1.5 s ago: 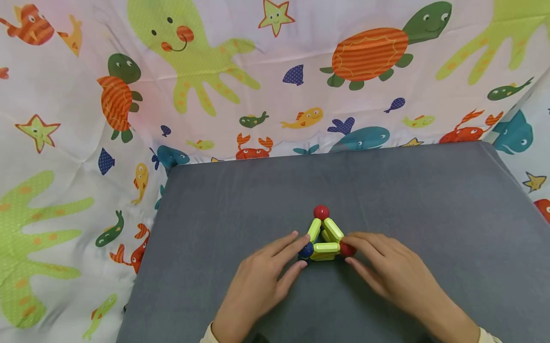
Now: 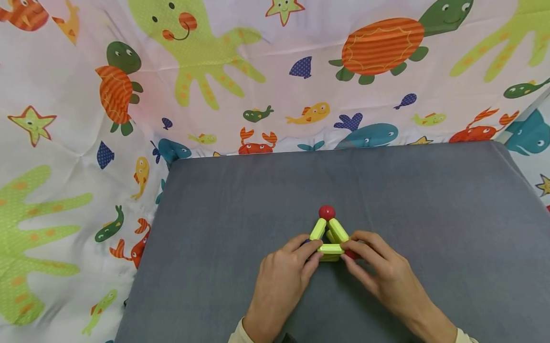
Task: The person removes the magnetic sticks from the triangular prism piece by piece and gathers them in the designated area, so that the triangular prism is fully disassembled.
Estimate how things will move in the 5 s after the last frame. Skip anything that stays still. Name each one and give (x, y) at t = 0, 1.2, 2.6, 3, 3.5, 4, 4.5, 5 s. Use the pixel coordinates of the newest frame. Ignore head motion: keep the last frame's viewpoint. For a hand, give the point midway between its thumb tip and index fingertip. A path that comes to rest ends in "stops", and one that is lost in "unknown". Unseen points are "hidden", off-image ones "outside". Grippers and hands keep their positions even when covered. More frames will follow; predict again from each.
red magnetic ball: (352, 252) (357, 254) (391, 203) (386, 175) (377, 161) stops
right hand: (345, 253) (349, 255) (382, 204) (383, 178) (374, 161) (371, 159) (352, 197) (351, 239)

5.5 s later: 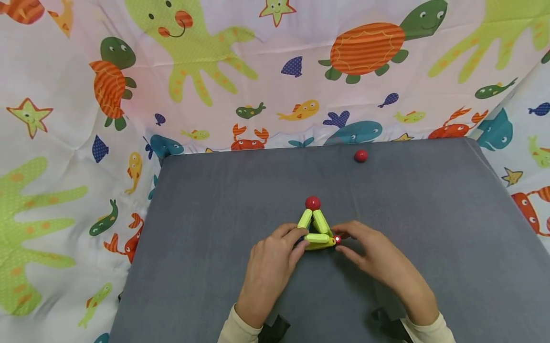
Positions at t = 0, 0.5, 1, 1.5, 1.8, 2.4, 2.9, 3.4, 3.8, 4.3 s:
short red magnetic stick: (338, 239) (342, 237) (349, 238) (346, 241) (346, 242) (348, 236) (353, 199) (340, 172) (335, 163) (335, 157)
right hand: (335, 240) (339, 239) (351, 238) (341, 241) (341, 241) (343, 237) (353, 202) (341, 174) (336, 164) (335, 158)

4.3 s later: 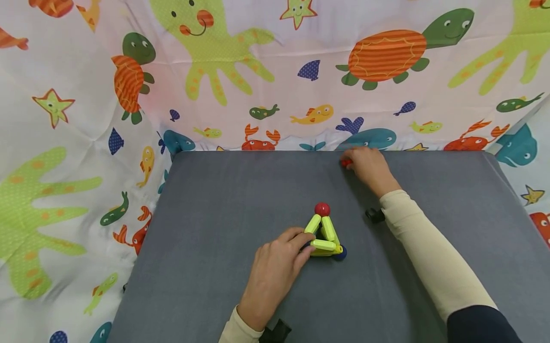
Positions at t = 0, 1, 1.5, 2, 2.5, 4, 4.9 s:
short lime magnetic stick: (323, 245) (323, 245) (323, 245) (324, 243) (318, 242) (347, 213) (347, 192)
right hand: (346, 164) (350, 176) (337, 216) (321, 246) (318, 247) (346, 218) (352, 193)

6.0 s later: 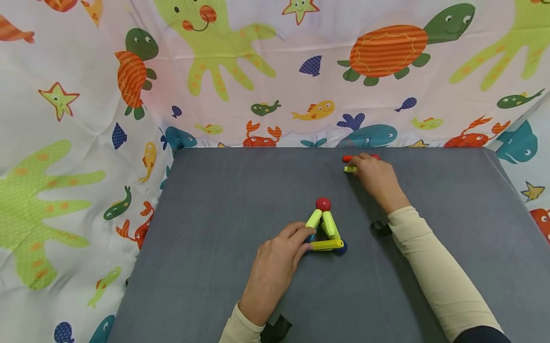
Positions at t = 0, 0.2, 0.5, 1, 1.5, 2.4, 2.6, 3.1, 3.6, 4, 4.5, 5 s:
short lime magnetic stick: (329, 223) (329, 223) (329, 223) (329, 223) (330, 221) (334, 219) (334, 218) (339, 213) (341, 209) (341, 208) (341, 206) (350, 188)
right hand: (354, 170) (354, 169) (353, 168) (332, 183) (324, 213) (327, 210) (328, 209) (331, 207) (331, 208) (335, 209) (335, 208) (350, 190)

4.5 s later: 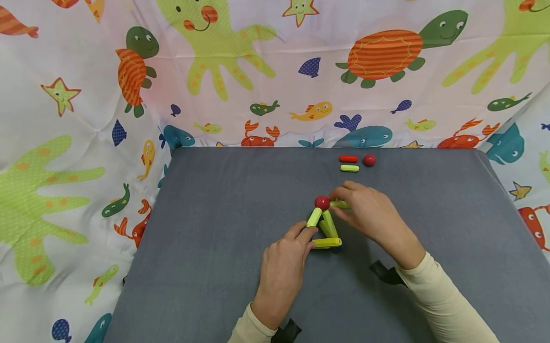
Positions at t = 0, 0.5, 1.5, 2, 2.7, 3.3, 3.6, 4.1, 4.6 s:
short lime magnetic stick: (339, 204) (347, 187) (348, 178) (347, 177) (353, 177) stops
long yellow magnetic stick: (326, 243) (326, 243) (326, 243) (326, 243) (326, 243) (319, 244) (317, 247) (317, 253) (317, 252)
right hand: (333, 206) (347, 189) (349, 178) (346, 177) (329, 231) (322, 245) (320, 247) (318, 254) (317, 254)

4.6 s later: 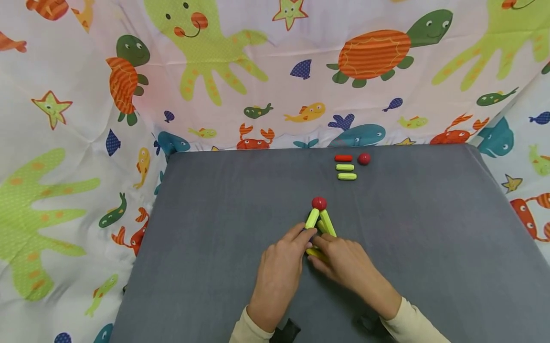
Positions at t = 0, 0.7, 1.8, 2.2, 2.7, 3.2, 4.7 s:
long yellow magnetic stick: (315, 252) (330, 251) (376, 193) (385, 177) (385, 164) (384, 159) (395, 159)
right hand: (316, 254) (321, 245) (371, 196) (383, 178) (383, 165) (382, 161) (327, 213)

